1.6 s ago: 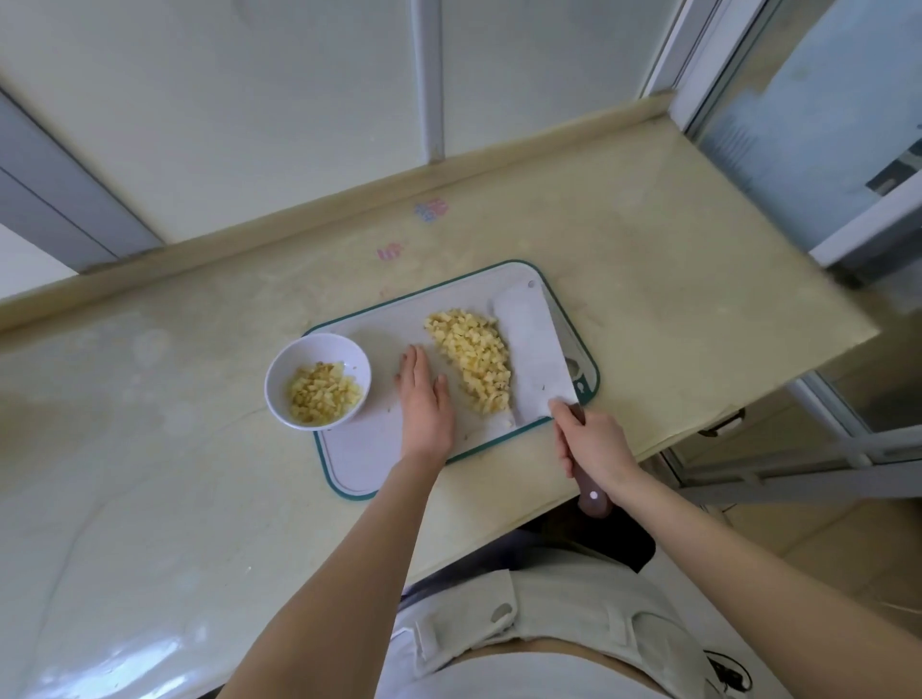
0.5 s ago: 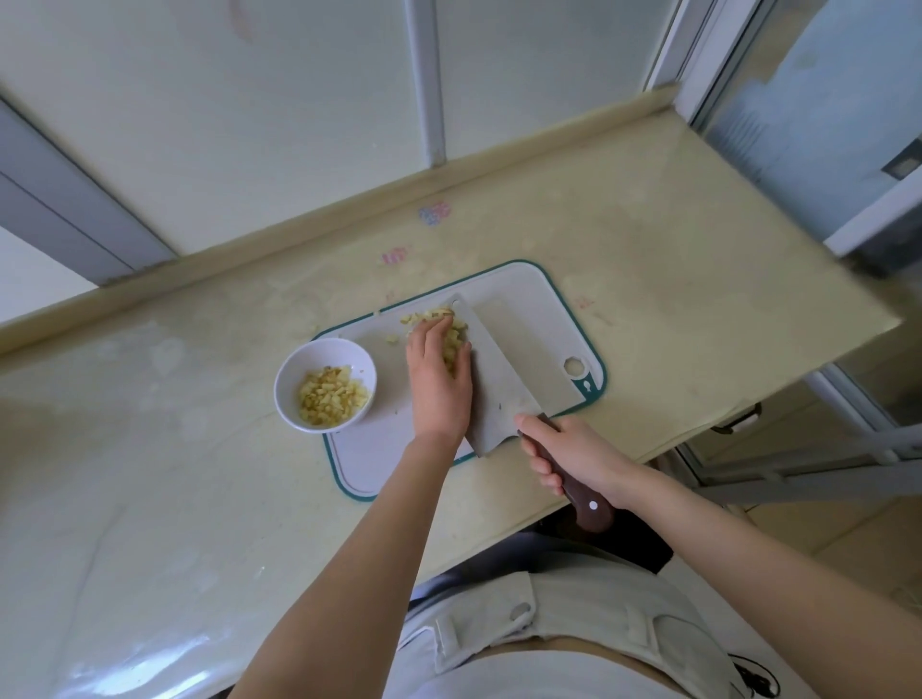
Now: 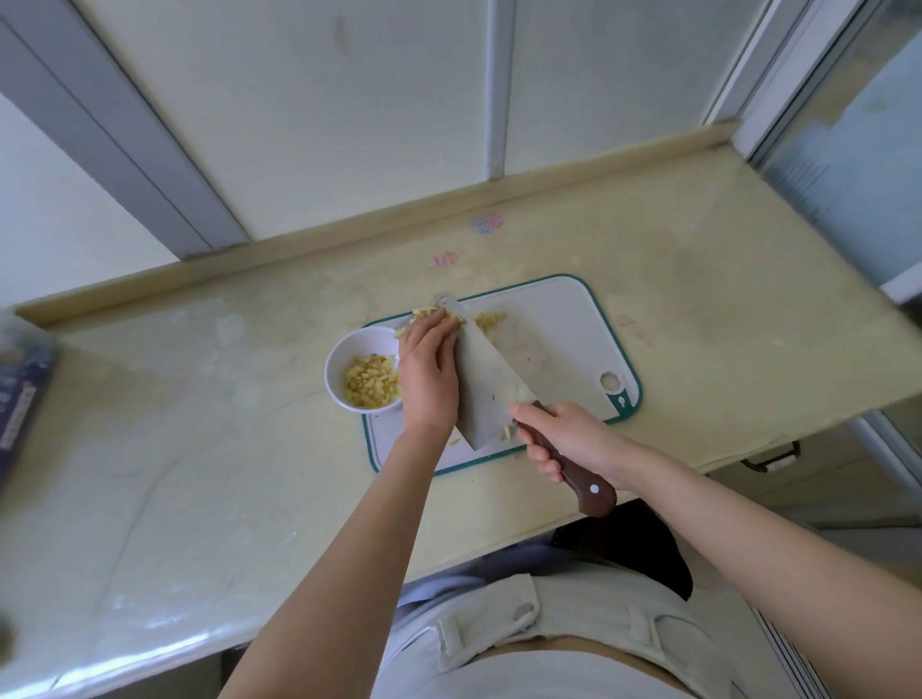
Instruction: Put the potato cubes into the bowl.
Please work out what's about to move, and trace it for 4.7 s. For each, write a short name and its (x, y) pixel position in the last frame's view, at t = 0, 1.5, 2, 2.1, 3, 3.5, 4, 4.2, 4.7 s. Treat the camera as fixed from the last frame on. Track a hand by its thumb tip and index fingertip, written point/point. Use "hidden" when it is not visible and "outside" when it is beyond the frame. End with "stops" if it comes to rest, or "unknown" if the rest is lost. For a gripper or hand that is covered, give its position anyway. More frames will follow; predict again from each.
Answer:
cleaver with brown handle: (493, 389) (449, 367) (450, 369) (452, 370) (473, 344) (464, 301) (447, 273) (449, 271) (456, 271)
pile of yellow potato cubes: (429, 329) (391, 365) (371, 372) stops
left hand: (446, 334)/(454, 321) (371, 357)/(383, 336) (425, 361)/(428, 327) (411, 359)/(412, 327) (412, 374)/(405, 350) (351, 324)/(359, 309) (362, 314)/(365, 308) (363, 311)/(364, 312) (359, 318)/(374, 313)
right hand: (507, 411)/(529, 439) (474, 384)/(501, 412) (471, 381)/(493, 406) (475, 383)/(498, 408) (500, 365)/(525, 393) (483, 328)/(494, 351) (465, 301)/(474, 327) (465, 298)/(473, 323) (475, 301)/(482, 324)

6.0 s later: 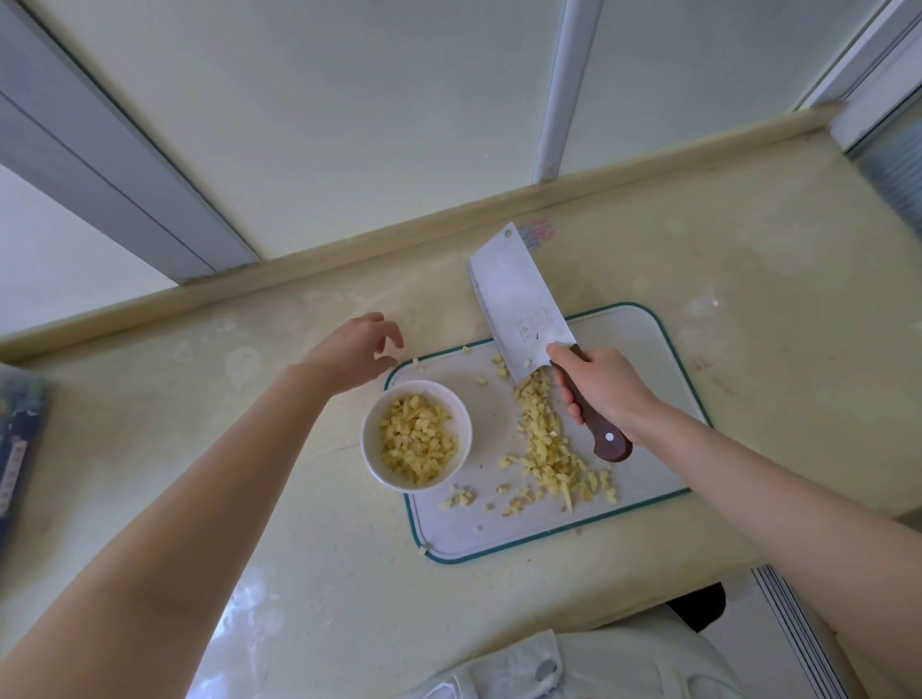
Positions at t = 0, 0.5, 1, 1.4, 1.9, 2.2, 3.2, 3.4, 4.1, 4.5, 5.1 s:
cleaver with brown handle: (527, 317) (525, 320) (527, 325) (518, 324) (555, 322) (592, 315) (644, 386) (629, 418) (609, 428) (557, 444) (496, 465)
left hand: (395, 354)/(400, 344) (402, 349)/(400, 354) (412, 344)/(412, 347) (408, 348)/(413, 349) (442, 358)/(451, 351) (485, 348)/(481, 329) (547, 423)/(527, 383) (545, 409)/(528, 374) (549, 373)/(525, 347) (484, 384)/(473, 359) (425, 407)/(430, 386)
right hand: (548, 350)/(559, 386) (547, 355)/(557, 388) (550, 361)/(560, 394) (540, 361)/(548, 394) (586, 358)/(603, 415) (620, 362)/(645, 402) (678, 416)/(673, 457) (668, 448)/(673, 490) (633, 452)/(653, 503) (584, 468)/(609, 516) (529, 485)/(550, 537)

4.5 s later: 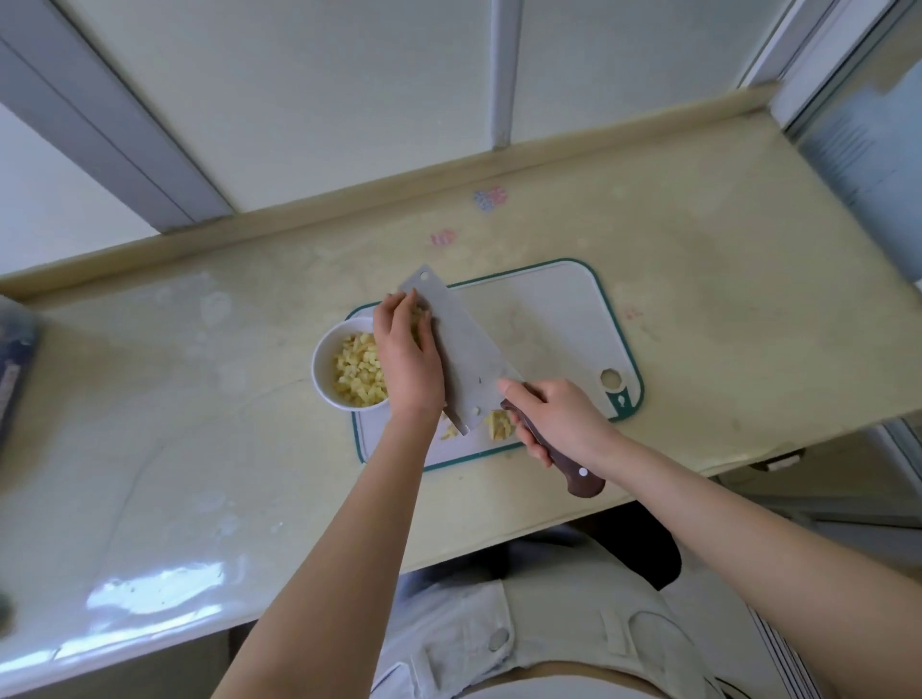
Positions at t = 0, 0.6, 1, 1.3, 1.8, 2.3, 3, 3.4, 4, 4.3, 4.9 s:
cleaver with brown handle: (473, 360) (417, 376) (425, 365) (428, 378) (438, 380) (448, 364) (533, 353) (584, 404) (529, 404) (494, 399) (466, 366)
left hand: (416, 313)/(409, 293) (364, 334)/(372, 318) (347, 343)/(351, 325) (394, 338)/(383, 297) (382, 347)/(377, 310) (437, 374)/(405, 314) (431, 422)/(442, 395) (422, 422)/(410, 385) (452, 387)/(451, 356) (456, 375)/(453, 347) (434, 336)/(430, 310)
right hand: (496, 382)/(514, 422) (446, 395)/(460, 438) (460, 387)/(475, 431) (460, 398)/(477, 441) (475, 402)/(489, 447) (477, 387)/(484, 431) (569, 397)/(570, 446) (609, 440)/(599, 490) (547, 446)/(543, 487) (505, 442)/(504, 484) (487, 413)/(494, 463)

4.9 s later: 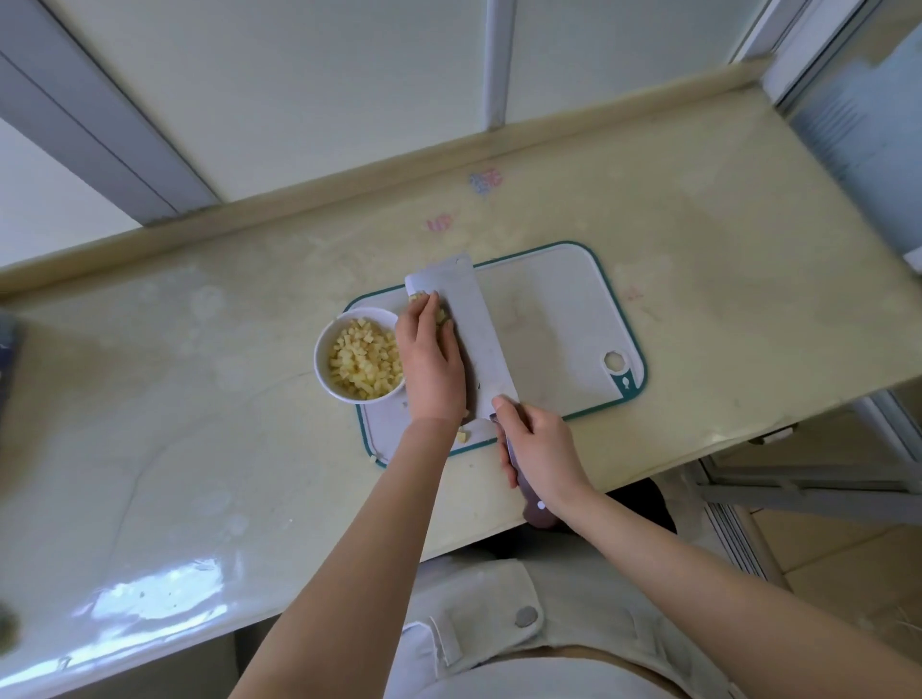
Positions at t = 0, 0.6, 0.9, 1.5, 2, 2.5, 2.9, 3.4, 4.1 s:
cleaver with brown handle: (475, 353) (421, 310) (420, 293) (437, 305) (437, 357) (507, 302) (478, 339) (496, 337) (475, 395)
small white bowl: (362, 356) (362, 356) (362, 356) (362, 356) (362, 356) (362, 356) (364, 355) (343, 320) (426, 296)
pile of yellow potato cubes: (364, 359) (364, 359) (364, 359) (364, 359) (364, 359) (364, 359) (349, 367) (333, 328) (424, 299)
left hand: (441, 324)/(434, 298) (373, 325)/(382, 312) (357, 328)/(366, 312) (386, 356)/(367, 309) (383, 357)/(353, 316) (365, 369)/(360, 357) (315, 366)/(318, 373) (287, 331)/(301, 345) (375, 297)/(375, 310)
right hand: (498, 400)/(508, 449) (444, 351)/(449, 398) (449, 331)/(452, 377) (468, 344)/(473, 388) (484, 384)/(497, 432) (534, 339)/(544, 334) (525, 387)/(521, 356) (543, 382)/(536, 352) (548, 441)/(523, 401)

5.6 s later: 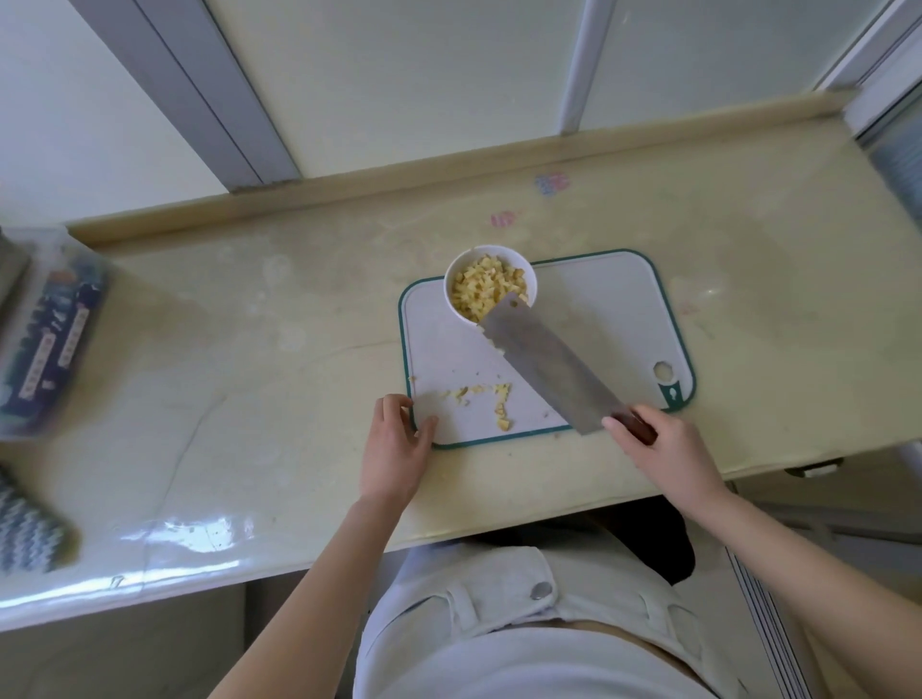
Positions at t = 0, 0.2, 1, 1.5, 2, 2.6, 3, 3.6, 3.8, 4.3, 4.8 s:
cleaver with brown handle: (562, 375) (584, 378) (569, 393) (591, 397) (587, 425) (506, 426) (490, 427) (503, 412) (522, 358) (535, 294) (558, 295)
left hand: (428, 414)/(413, 409) (408, 422)/(412, 418) (418, 444)/(414, 450) (446, 469)/(446, 470) (401, 377)/(408, 359) (432, 381)/(439, 360) (437, 386)/(444, 362) (459, 365)/(462, 347) (481, 303)/(487, 287) (478, 272)/(498, 259) (510, 306)/(500, 265)
right hand: (607, 425)/(625, 441) (616, 436)/(639, 467) (602, 452)/(623, 485) (619, 455)/(632, 499) (598, 470)/(606, 505) (513, 478)/(522, 519) (497, 480)/(511, 510) (514, 475)/(531, 501) (520, 425)/(529, 448) (534, 346)/(540, 373) (556, 346)/(553, 372)

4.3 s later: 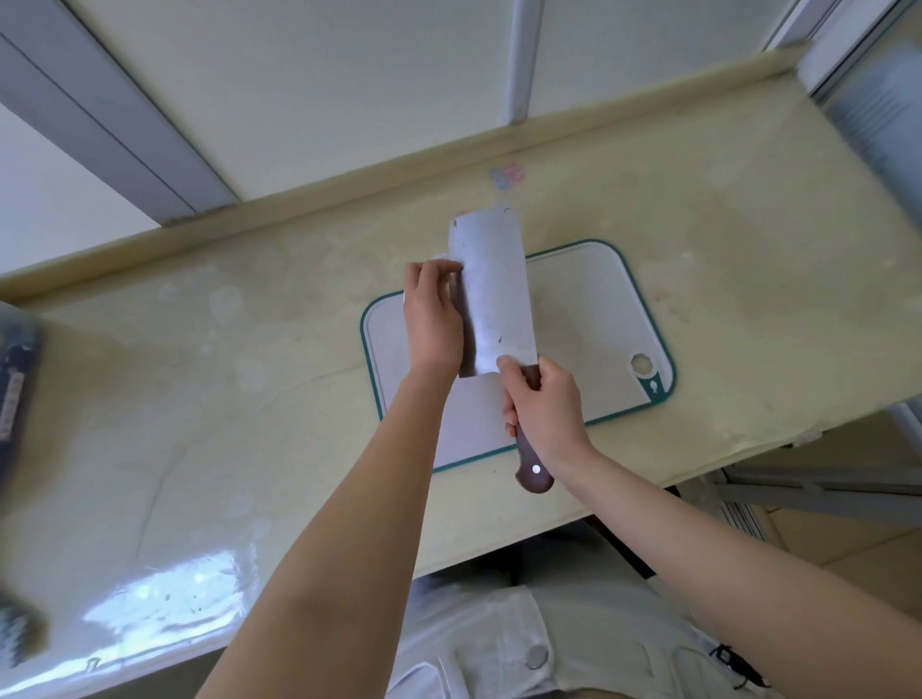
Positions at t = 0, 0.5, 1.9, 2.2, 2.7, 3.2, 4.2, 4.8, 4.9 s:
cleaver with brown handle: (497, 306) (521, 303) (576, 393) (568, 404) (569, 350) (551, 353) stops
left hand: (436, 287)/(456, 270) (472, 321)/(458, 276) (445, 382)/(427, 346) (467, 398)/(464, 361) (439, 445)/(415, 411) (408, 436)/(416, 428) (399, 399)/(405, 386) (390, 404)/(402, 398) (388, 405)/(401, 398)
right hand: (503, 360)/(513, 388) (526, 357)/(527, 384) (592, 440)/(599, 470) (585, 446)/(596, 478) (590, 381)/(592, 415) (522, 408)/(519, 381) (432, 402)/(423, 396) (431, 380)/(432, 377) (427, 378)/(429, 378)

